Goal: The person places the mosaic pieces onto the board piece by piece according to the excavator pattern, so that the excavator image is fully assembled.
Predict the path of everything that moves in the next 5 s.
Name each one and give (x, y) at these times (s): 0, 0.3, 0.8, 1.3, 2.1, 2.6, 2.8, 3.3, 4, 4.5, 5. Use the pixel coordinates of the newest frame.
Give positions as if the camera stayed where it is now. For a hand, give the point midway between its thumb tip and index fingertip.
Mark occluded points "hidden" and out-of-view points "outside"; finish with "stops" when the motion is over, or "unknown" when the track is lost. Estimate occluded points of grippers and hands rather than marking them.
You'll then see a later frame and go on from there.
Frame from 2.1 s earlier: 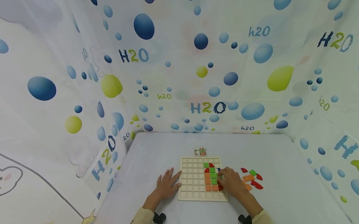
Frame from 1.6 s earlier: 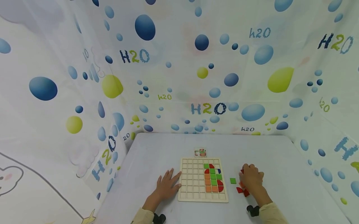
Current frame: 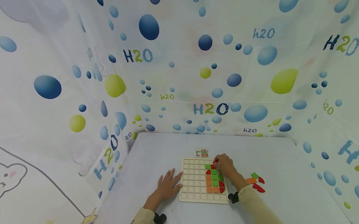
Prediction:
red quarter-circle tile: (215, 162) (204, 163) (202, 166) stops
orange square tile: (249, 181) (249, 181) (249, 181) (249, 181) (249, 181) (245, 179) (244, 178) (240, 176) (232, 168) (228, 165) (205, 168)
right hand: (210, 162) (199, 164) (196, 168) (196, 168) (212, 169) (243, 179) (242, 180) (235, 176) (228, 168) (222, 164) (201, 168)

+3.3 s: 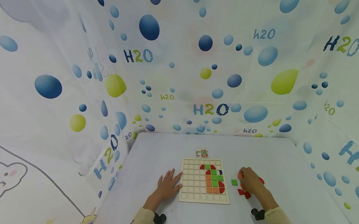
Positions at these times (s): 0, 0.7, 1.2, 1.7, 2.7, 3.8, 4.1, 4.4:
orange square tile: (240, 176) (232, 169) (228, 165) (205, 169) (202, 171) stops
right hand: (235, 176) (228, 169) (222, 165) (201, 168) (197, 174) (230, 182) (227, 178) (228, 177)

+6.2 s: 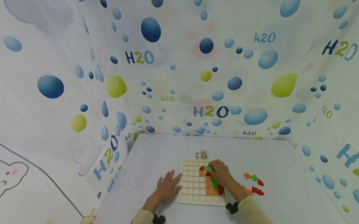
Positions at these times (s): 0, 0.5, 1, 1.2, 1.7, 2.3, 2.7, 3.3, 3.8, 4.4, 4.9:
green square tile: (209, 169) (202, 176) (202, 178) stops
right hand: (204, 169) (196, 179) (196, 182) (196, 182) (197, 181) (221, 176) unknown

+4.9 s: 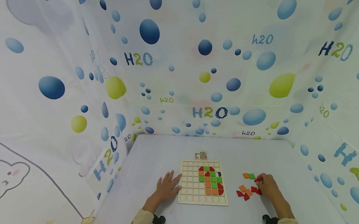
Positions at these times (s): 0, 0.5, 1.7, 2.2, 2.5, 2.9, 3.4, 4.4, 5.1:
red quarter-circle tile: (257, 180) (247, 175) (202, 184) stops
right hand: (253, 180) (242, 176) (197, 186) (196, 186) (196, 186) (196, 186) (198, 186) (250, 188) unknown

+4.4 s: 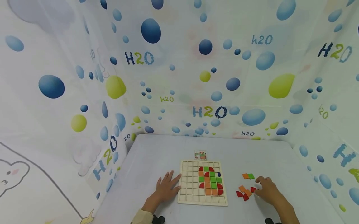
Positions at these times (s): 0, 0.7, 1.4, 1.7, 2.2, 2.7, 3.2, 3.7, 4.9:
red quarter-circle tile: (258, 192) (260, 188) (262, 184) (253, 180) (233, 178) (206, 185) (201, 188) stops

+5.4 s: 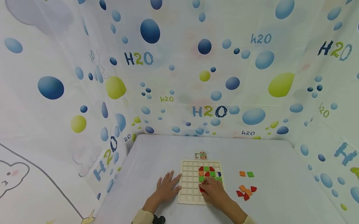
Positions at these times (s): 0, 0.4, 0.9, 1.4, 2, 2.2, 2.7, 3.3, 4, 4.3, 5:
green square tile: (251, 174) (251, 174) (251, 174) (251, 175) (251, 173) (250, 169) (235, 166) (202, 168) (196, 176) stops
right hand: (195, 190) (199, 187) (230, 172) (246, 176) (247, 173) (246, 169) (230, 165) (197, 168) (190, 178) stops

